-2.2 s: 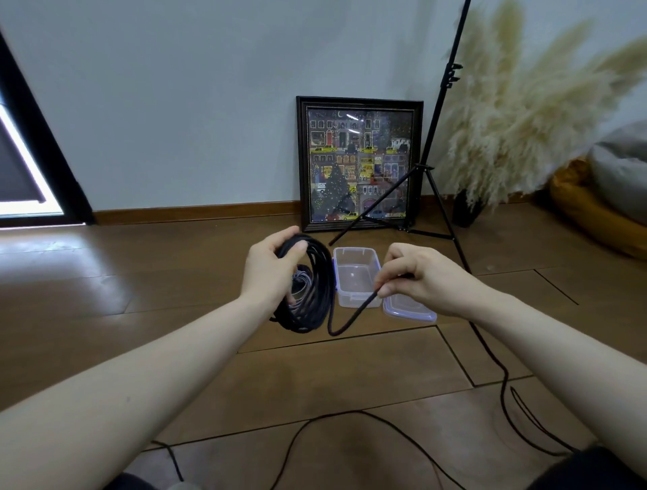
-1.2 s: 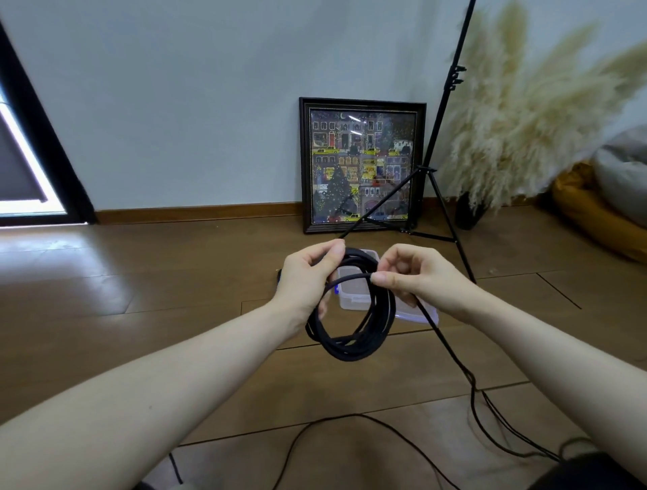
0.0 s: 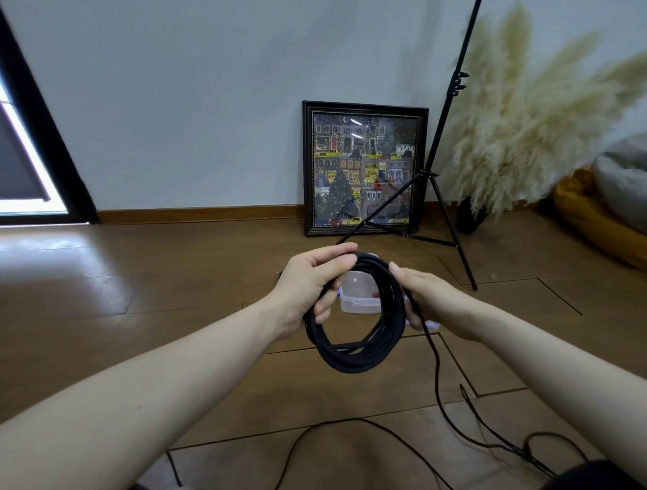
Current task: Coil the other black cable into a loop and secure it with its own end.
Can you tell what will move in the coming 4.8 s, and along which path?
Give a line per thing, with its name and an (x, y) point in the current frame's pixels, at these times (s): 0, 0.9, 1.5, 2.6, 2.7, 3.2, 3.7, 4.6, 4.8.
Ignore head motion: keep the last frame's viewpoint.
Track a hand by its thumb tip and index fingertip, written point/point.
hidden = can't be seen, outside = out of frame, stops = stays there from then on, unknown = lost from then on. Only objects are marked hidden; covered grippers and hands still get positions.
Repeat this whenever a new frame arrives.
thick black cable: (357, 313) (359, 301) (351, 302) (345, 295) (337, 293) (286, 272) (284, 273) (337, 317) (350, 323)
left hand: (353, 260)/(358, 246) (340, 253)/(344, 232) (330, 252)/(338, 241) (324, 241)/(338, 234) (314, 241)/(328, 233) (239, 231)/(251, 223) (237, 229)/(248, 222) (337, 257)/(346, 250) (350, 258)/(361, 256)
right hand: (386, 263)/(371, 283) (379, 276)/(377, 283) (364, 310)/(363, 281) (374, 293)/(366, 279) (382, 291)/(374, 287) (405, 298)/(414, 312) (422, 260)/(433, 270) (348, 313)/(354, 321) (349, 309)/(343, 305)

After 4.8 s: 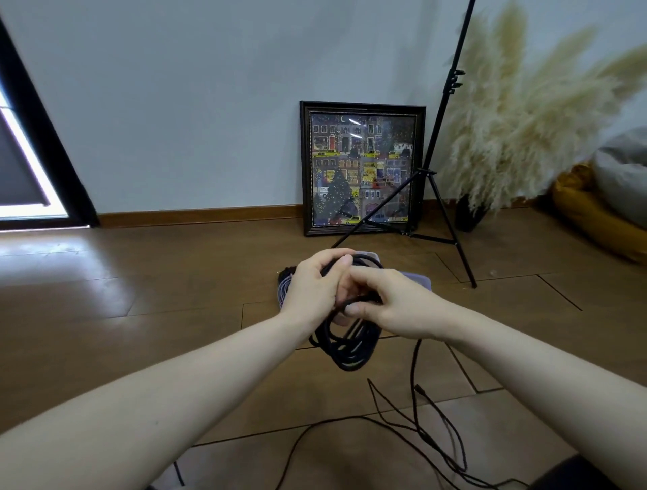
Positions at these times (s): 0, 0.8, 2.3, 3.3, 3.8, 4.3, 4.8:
thick black cable: (347, 321) (320, 295) (364, 329) (356, 330) (362, 331) (357, 322) (355, 308)
left hand: (346, 256)/(357, 254) (307, 242)/(316, 237) (358, 260)/(372, 260) (355, 263)/(372, 267) (361, 265)/(379, 268) (361, 266)/(373, 257) (344, 247)/(355, 244)
right hand: (346, 307)/(339, 303) (387, 305)/(389, 304) (348, 291)/(363, 285) (384, 265)/(391, 275) (382, 261)/(387, 277) (372, 251)/(376, 260) (374, 285)/(372, 296)

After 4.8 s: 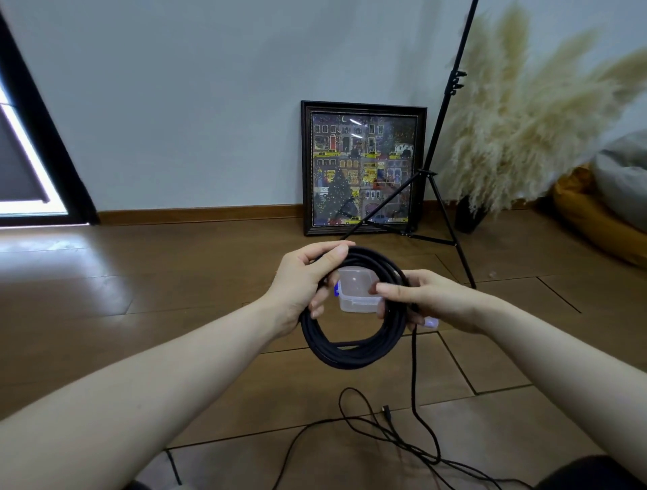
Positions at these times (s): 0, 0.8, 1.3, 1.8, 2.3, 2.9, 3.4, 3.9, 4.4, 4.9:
thick black cable: (355, 308) (353, 297) (352, 299) (339, 284) (266, 258) (273, 270) (319, 290) (351, 309) (364, 324) (354, 318)
left hand: (345, 247)/(355, 244) (338, 248)/(338, 236) (335, 243)/(340, 235) (313, 233)/(317, 225) (219, 223)/(221, 216) (241, 228)/(239, 222) (304, 242)/(303, 232) (342, 253)/(343, 242) (352, 256)/(358, 252) (346, 255)/(354, 256)
right hand: (374, 285)/(371, 297) (375, 285)/(372, 286) (371, 275)/(368, 290) (380, 277)/(373, 300) (403, 312)/(406, 309) (408, 284)/(409, 288) (372, 284)/(377, 299) (347, 286)/(349, 300) (333, 292)/(356, 276) (370, 272)/(377, 261)

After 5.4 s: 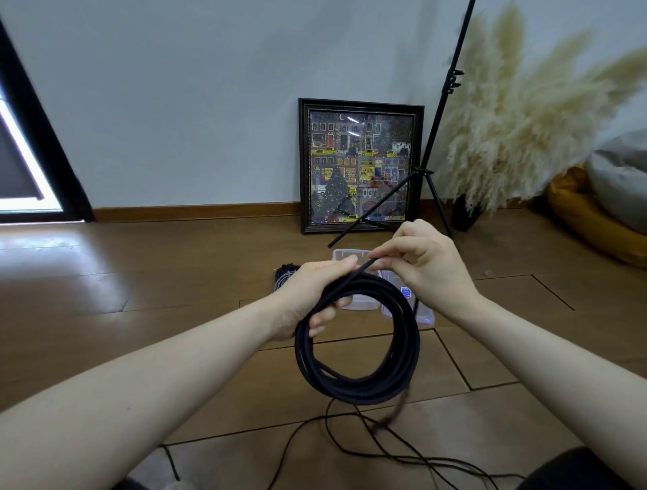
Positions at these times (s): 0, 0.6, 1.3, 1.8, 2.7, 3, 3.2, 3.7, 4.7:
thick black cable: (358, 338) (349, 342) (348, 333) (349, 336) (359, 322) (357, 324) (353, 326) (358, 329) (359, 316)
left hand: (358, 258)/(375, 276) (360, 267)/(353, 284) (351, 257)/(345, 274) (349, 258)/(348, 276) (348, 247)/(357, 262) (344, 252)/(361, 263) (343, 252)/(347, 279) (343, 253)/(341, 284) (363, 268)/(357, 260)
right hand: (374, 260)/(370, 256) (362, 265)/(350, 274) (359, 311)/(352, 292) (350, 320)/(348, 290) (372, 266)/(372, 285) (376, 299)/(354, 283) (374, 307)/(352, 287) (347, 314)/(349, 270) (369, 254)/(364, 263)

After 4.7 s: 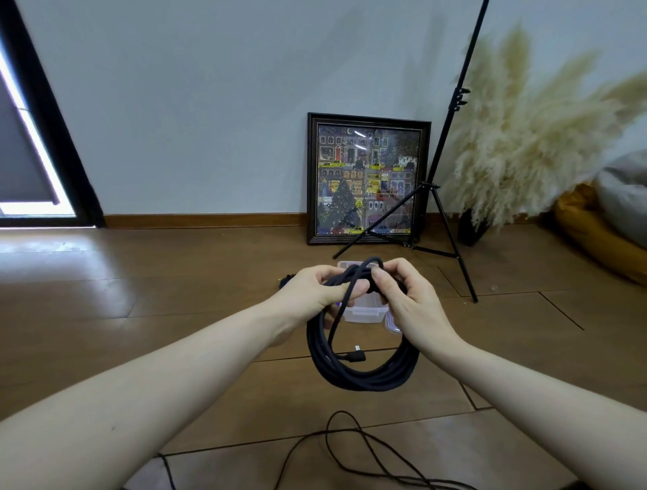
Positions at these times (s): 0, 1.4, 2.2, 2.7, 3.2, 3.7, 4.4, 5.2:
thick black cable: (362, 330) (365, 335) (360, 335) (360, 331) (369, 331) (355, 348) (365, 338) (370, 336)
left hand: (367, 283)/(360, 274) (366, 291)/(359, 284) (359, 276)/(354, 283) (365, 283)/(356, 283) (366, 286)/(359, 271) (372, 307)/(366, 286) (376, 293)/(359, 275) (374, 298)/(378, 267)
right hand: (373, 269)/(368, 278) (388, 262)/(373, 275) (388, 269)/(373, 269) (390, 262)/(374, 233) (381, 258)/(377, 253) (369, 267)/(358, 281) (374, 266)/(366, 275) (370, 265)/(378, 283)

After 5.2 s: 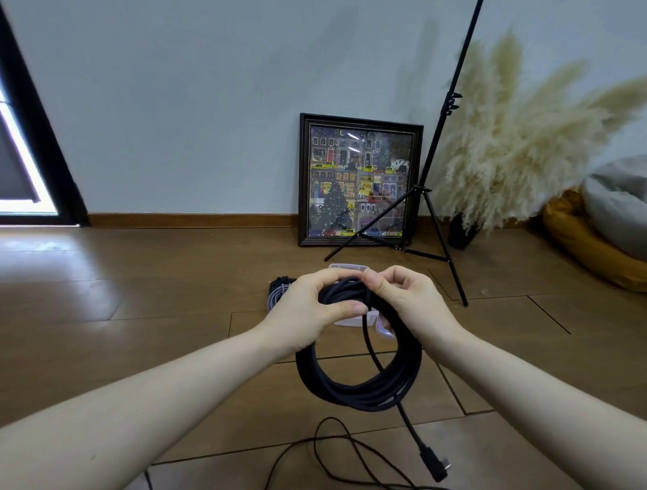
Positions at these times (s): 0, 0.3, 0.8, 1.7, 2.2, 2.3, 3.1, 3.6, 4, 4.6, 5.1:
left hand: (364, 304)/(368, 272) (377, 305)/(374, 267) (368, 299)/(374, 271) (367, 300)/(377, 280) (365, 306)/(367, 279) (364, 307)/(366, 280) (354, 309)/(357, 284) (356, 301)/(362, 279) (361, 298)/(361, 278) (359, 302)/(362, 286) (362, 295)/(361, 278)
right hand: (360, 271)/(368, 289) (367, 269)/(375, 278) (366, 269)/(367, 284) (364, 274)/(366, 296) (364, 274)/(363, 301) (365, 274)/(358, 302) (371, 347)/(351, 313) (353, 331)/(353, 275) (353, 297)/(354, 292) (345, 297)/(347, 308) (349, 294)/(351, 287)

